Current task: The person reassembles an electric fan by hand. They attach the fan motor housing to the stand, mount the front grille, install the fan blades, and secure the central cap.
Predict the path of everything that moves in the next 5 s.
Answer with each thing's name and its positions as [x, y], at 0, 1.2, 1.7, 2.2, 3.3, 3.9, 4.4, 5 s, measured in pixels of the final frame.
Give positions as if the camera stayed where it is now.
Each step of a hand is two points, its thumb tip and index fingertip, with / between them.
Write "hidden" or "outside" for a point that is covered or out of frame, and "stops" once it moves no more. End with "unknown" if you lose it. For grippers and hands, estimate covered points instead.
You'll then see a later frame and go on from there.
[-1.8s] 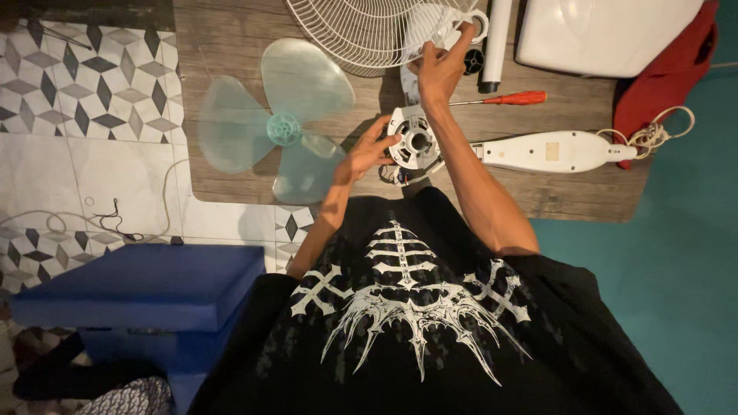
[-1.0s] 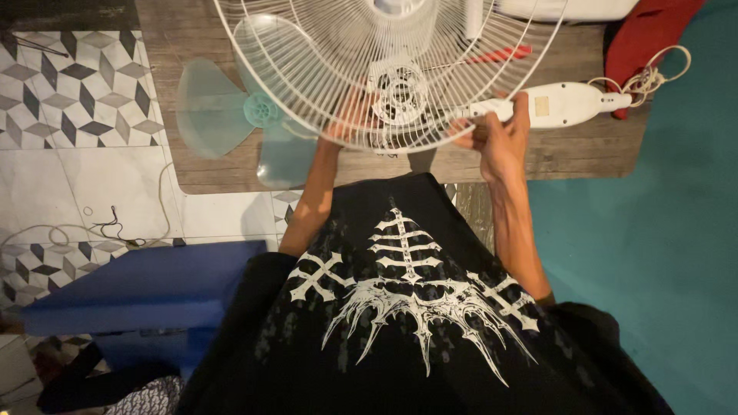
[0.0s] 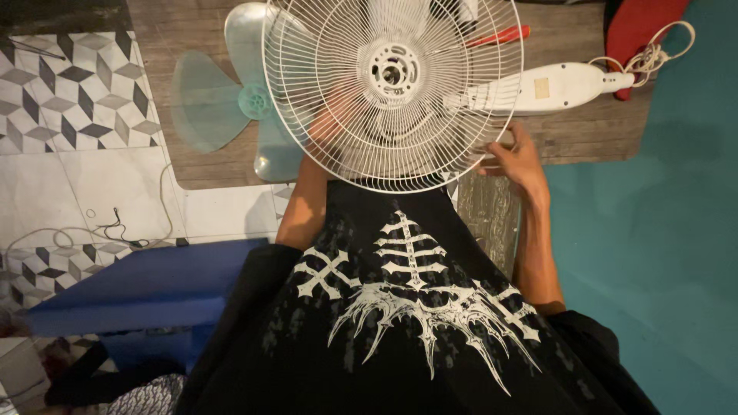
left hand: [347, 63]/[345, 46] [354, 72]/[364, 63] [339, 81]/[354, 75] [222, 43]/[221, 31] [398, 94]/[397, 64] [400, 90]/[400, 59] stops
right hand: [489, 141]/[495, 123] [378, 106]/[401, 55] [382, 104]/[409, 55] [371, 103]/[406, 43] [401, 106]/[409, 45] outside outside outside

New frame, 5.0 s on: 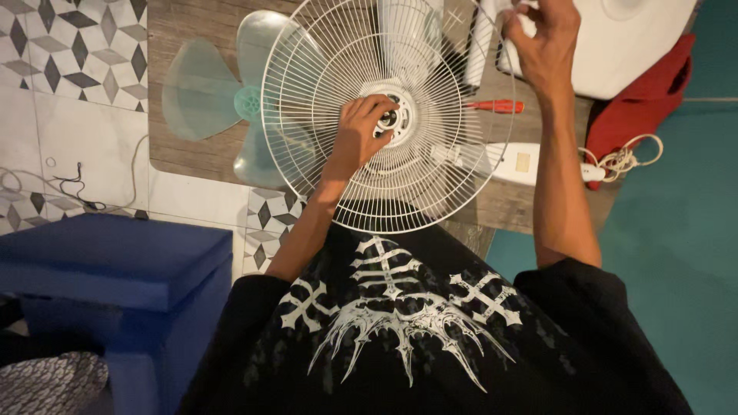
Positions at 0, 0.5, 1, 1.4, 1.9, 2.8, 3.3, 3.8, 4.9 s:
white wire fan grille: [389, 111] [392, 122] stops
white plastic ring nut: [518, 14] [410, 122] [398, 131] [398, 126] stops
left hand: [392, 135]/[396, 109] [393, 145]/[391, 100] [383, 149]/[391, 100] [393, 149]/[393, 107] [390, 143]/[392, 107] [387, 133]/[397, 108] [382, 123]/[393, 106] [381, 122]/[390, 107] [385, 134]/[384, 97]
right hand: [508, 12]/[517, 7] [405, 138]/[425, 99] [399, 152]/[408, 112] [397, 150]/[401, 107] [395, 148]/[399, 105] [387, 145]/[403, 102] [383, 152]/[402, 104] [376, 147]/[412, 106] [398, 160]/[420, 111]

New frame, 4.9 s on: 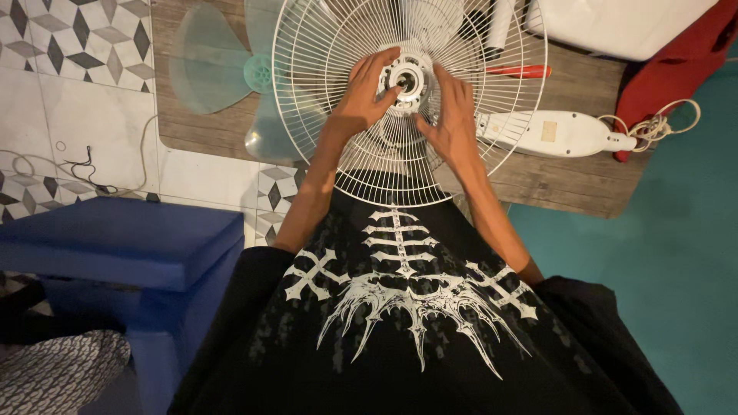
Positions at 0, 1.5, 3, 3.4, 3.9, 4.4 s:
left hand: [398, 93]/[397, 51] [388, 100]/[400, 50] [380, 101]/[403, 54] stops
right hand: [411, 120]/[436, 63] [392, 100]/[423, 69] [393, 114]/[419, 64] [392, 101]/[422, 75] [407, 114]/[412, 63] [389, 101]/[422, 70]

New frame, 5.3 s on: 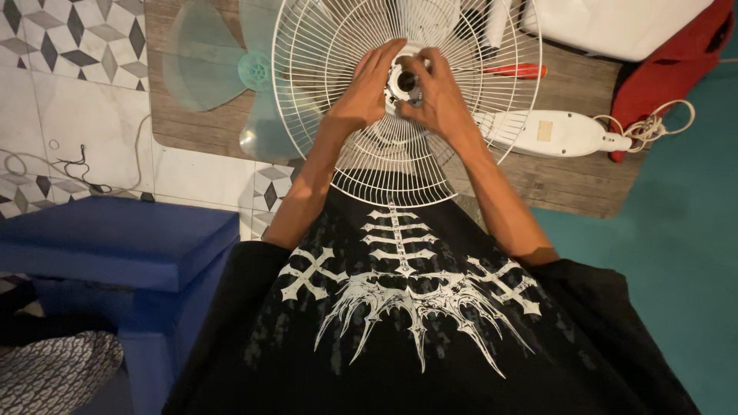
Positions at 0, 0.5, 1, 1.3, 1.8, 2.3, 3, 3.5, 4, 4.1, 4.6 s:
left hand: [378, 93]/[405, 38] [383, 92]/[399, 50] [375, 90]/[397, 51] [376, 87]/[398, 52] [376, 90]/[395, 53] [379, 87]/[395, 50] [378, 85]/[400, 48] [374, 81]/[386, 55] [227, 47]/[224, 30] [257, 70]/[246, 48] [276, 86]/[246, 53]
right hand: [399, 107]/[408, 59] [384, 97]/[423, 71] [411, 108]/[409, 60] [397, 108]/[414, 66] [383, 99]/[419, 72] [400, 114]/[410, 65] [397, 104]/[416, 65] [394, 103]/[409, 56] stops

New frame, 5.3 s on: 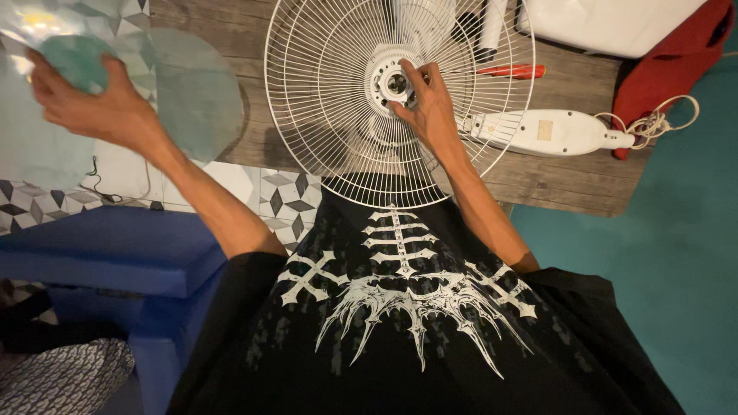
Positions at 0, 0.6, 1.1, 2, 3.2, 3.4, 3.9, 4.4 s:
translucent teal fan blade: [76, 66] [389, 57] [394, 80] [387, 83] [366, 53] [380, 61] [389, 84] [391, 87]
left hand: [110, 62]/[29, 49] [391, 96]/[381, 16] [393, 116]/[394, 46] [388, 115]/[391, 47] [358, 56]/[363, 19] [374, 85]/[369, 30] [392, 118]/[388, 49] [395, 120]/[396, 57]
right hand: [390, 107]/[404, 60] [406, 99]/[406, 76] [398, 101]/[412, 80] [402, 109]/[410, 74] [392, 113]/[402, 74] [392, 109]/[405, 77] [397, 108]/[407, 82] [403, 108]/[407, 86]

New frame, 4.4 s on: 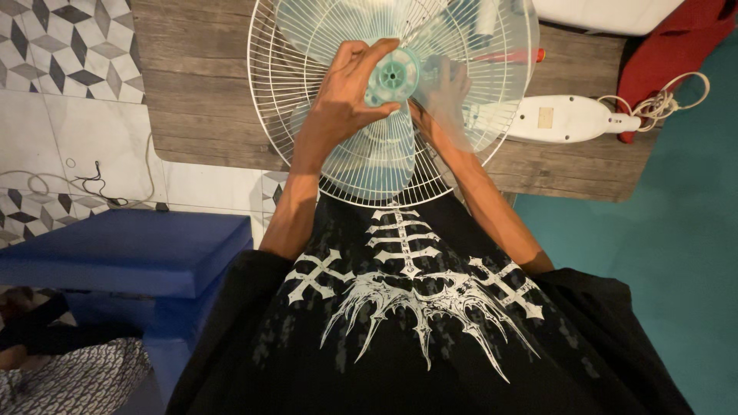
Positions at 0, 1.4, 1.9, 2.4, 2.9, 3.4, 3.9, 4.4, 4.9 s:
black round blade cap: hidden hidden hidden hidden outside [407, 67] [401, 69] stops
left hand: [398, 111]/[396, 45] [388, 106]/[388, 47] [400, 108]/[401, 48] [402, 103]/[401, 37] [409, 101]/[406, 34] [410, 101]/[396, 22] stops
right hand: [406, 100]/[409, 77] [417, 158]/[413, 130] outside/[551, 3] outside outside [394, 92]/[407, 54] [403, 92]/[401, 51] [408, 87]/[408, 54] [402, 92]/[413, 49]

